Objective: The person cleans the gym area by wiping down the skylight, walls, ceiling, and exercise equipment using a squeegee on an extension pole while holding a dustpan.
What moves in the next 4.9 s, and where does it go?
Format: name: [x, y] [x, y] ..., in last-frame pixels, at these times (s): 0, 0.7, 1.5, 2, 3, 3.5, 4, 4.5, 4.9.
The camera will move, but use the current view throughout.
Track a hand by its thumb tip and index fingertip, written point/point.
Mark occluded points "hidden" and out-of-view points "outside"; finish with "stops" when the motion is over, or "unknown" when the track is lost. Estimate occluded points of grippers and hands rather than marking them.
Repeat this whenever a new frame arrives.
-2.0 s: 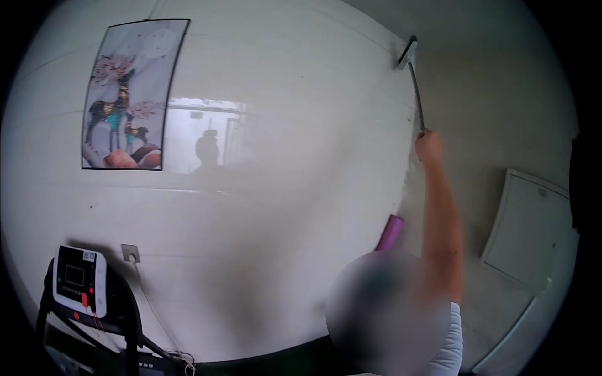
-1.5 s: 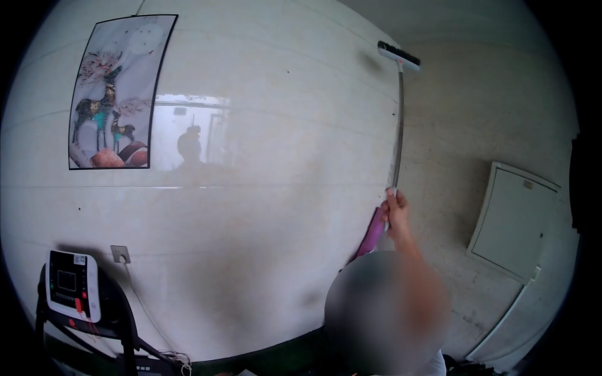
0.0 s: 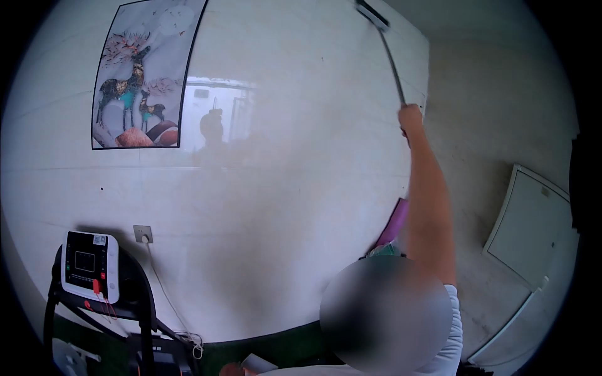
long-handled broom with white head: [392, 64] [337, 172] [369, 273] [439, 137] [425, 192] [427, 226] [372, 280] [373, 305] [347, 324]
gray and orange long-handled dustpan: [258, 364] [258, 370] [277, 366] [289, 347] [295, 345] [274, 356] [282, 361] [295, 372] outside
left hand: [241, 368]/[237, 366] [244, 367]/[242, 368] [257, 361]/[253, 361] [272, 353]/[267, 346] [271, 344]/[265, 345] [253, 360]/[249, 358] [254, 370]/[250, 369] outside outside
right hand: [402, 101]/[402, 109] [358, 264]/[360, 259] [374, 357]/[371, 364] [439, 185]/[439, 180] [432, 234]/[428, 237] [427, 266]/[422, 272] [367, 314]/[362, 321] [376, 339]/[373, 346] [358, 355]/[357, 363]

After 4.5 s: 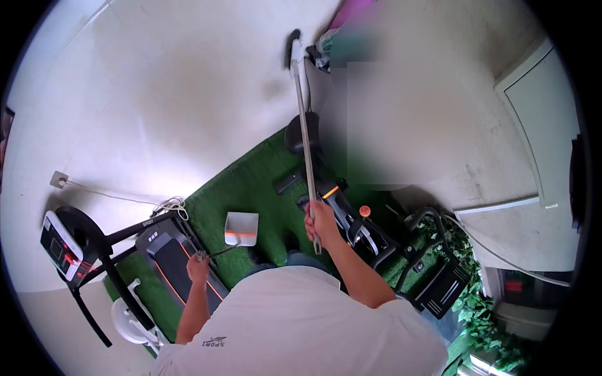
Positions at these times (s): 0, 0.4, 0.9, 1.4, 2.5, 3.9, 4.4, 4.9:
long-handled broom with white head: [305, 136] [262, 175] [227, 243] [395, 276] [359, 142] [410, 207] [353, 182] [368, 191]
gray and orange long-handled dustpan: [241, 229] [241, 240] [233, 251] [238, 246] [265, 207] [248, 228] stops
left hand: [207, 255]/[202, 253] [207, 264]/[203, 262] [204, 268]/[201, 267] [213, 251]/[210, 255] [227, 235]/[224, 239] [222, 228]/[218, 230] [218, 236]/[215, 236] [220, 235]/[220, 236]
right hand: [312, 197]/[308, 210] [285, 225]/[284, 240] [272, 289]/[273, 298] [394, 302]/[380, 301] [361, 161]/[362, 163] [387, 241]/[384, 240] [343, 208]/[340, 215] [363, 194]/[359, 199]

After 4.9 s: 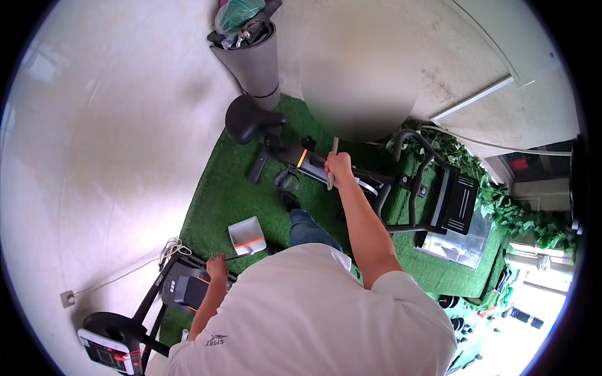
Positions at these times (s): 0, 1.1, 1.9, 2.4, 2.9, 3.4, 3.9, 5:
long-handled broom with white head: [335, 145] [342, 141] [351, 130] [350, 135] [348, 150] [368, 164] [361, 200] [349, 112]
gray and orange long-handled dustpan: [246, 237] [248, 234] [246, 235] [247, 233] [246, 237] [243, 244] [242, 247] [246, 217]
right hand: [331, 150]/[330, 157] [341, 145]/[340, 150] [350, 140]/[349, 145] [353, 146]/[350, 151] [359, 168]/[356, 174] [373, 185]/[369, 187] [364, 211]/[359, 209] [345, 119]/[346, 120]

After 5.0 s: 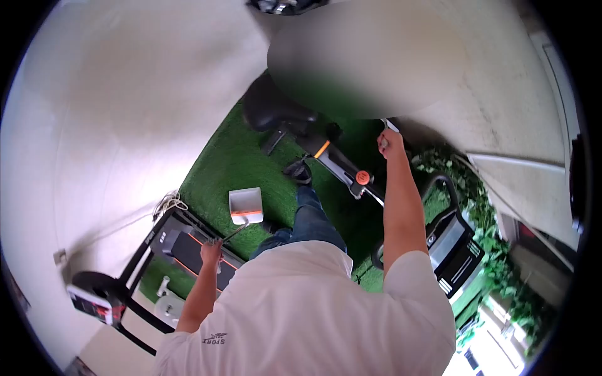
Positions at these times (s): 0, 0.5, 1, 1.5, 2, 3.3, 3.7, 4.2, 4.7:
long-handled broom with white head: [388, 126] [306, 94] [259, 63] [181, 98] [206, 137] [196, 175] [161, 158] [190, 188] [176, 190]
gray and orange long-handled dustpan: [245, 206] [223, 219] [220, 206] [207, 239] [203, 236] [214, 239] [212, 241] [217, 250] [220, 247]
left hand: [220, 238]/[218, 245] [212, 245]/[210, 247] [217, 242]/[215, 244] [204, 250]/[203, 250] [199, 257]/[198, 257] [205, 268]/[203, 269] [204, 267]/[203, 268] [206, 276]/[204, 276] [205, 274]/[204, 275]
right hand: [382, 132]/[382, 134] [326, 86]/[327, 92] [278, 63]/[281, 67] [210, 88]/[218, 98] [210, 139]/[210, 143] [204, 203]/[205, 205] [181, 213]/[182, 208] [201, 231]/[202, 229] [196, 240]/[196, 239]

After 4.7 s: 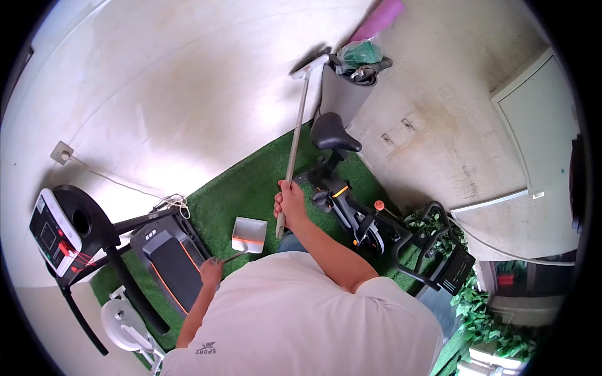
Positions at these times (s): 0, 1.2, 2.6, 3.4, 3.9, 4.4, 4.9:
long-handled broom with white head: [298, 130] [262, 164] [167, 192] [202, 191] [194, 205] [213, 192] [172, 229]
gray and orange long-handled dustpan: [249, 235] [243, 214] [219, 265] [220, 270] [213, 251] [206, 242] [209, 268]
left hand: [221, 259]/[217, 262] [231, 266]/[224, 265] [228, 295]/[226, 297] [224, 294]/[223, 297] [225, 287]/[222, 289] [221, 274]/[219, 276] [236, 299]/[234, 300]
right hand: [284, 179]/[279, 183] [267, 186]/[271, 185] [206, 186]/[205, 188] [274, 206]/[290, 212] [235, 200]/[246, 198] [241, 177]/[253, 175] [199, 211]/[202, 208]

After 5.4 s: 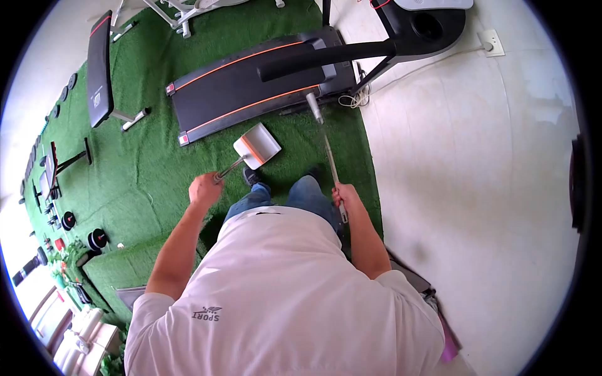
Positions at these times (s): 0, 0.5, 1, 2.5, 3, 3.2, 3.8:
long-handled broom with white head: [329, 153] [346, 143] [355, 131] [362, 136] [350, 183] [360, 177] [364, 147]
gray and orange long-handled dustpan: [257, 147] [264, 135] [281, 135] [275, 139] [281, 138] [284, 137] [288, 137]
left hand: [221, 180]/[219, 177] [225, 172]/[218, 170] [234, 176]/[224, 178] [233, 180]/[224, 179] [234, 176]/[225, 176] [236, 175]/[227, 175] [243, 174]/[234, 173]
right hand: [336, 177]/[334, 186] [352, 165]/[353, 175] [343, 154]/[344, 158] [346, 153]/[348, 157] [350, 215]/[349, 216] [350, 188]/[348, 194] [357, 164]/[353, 173]

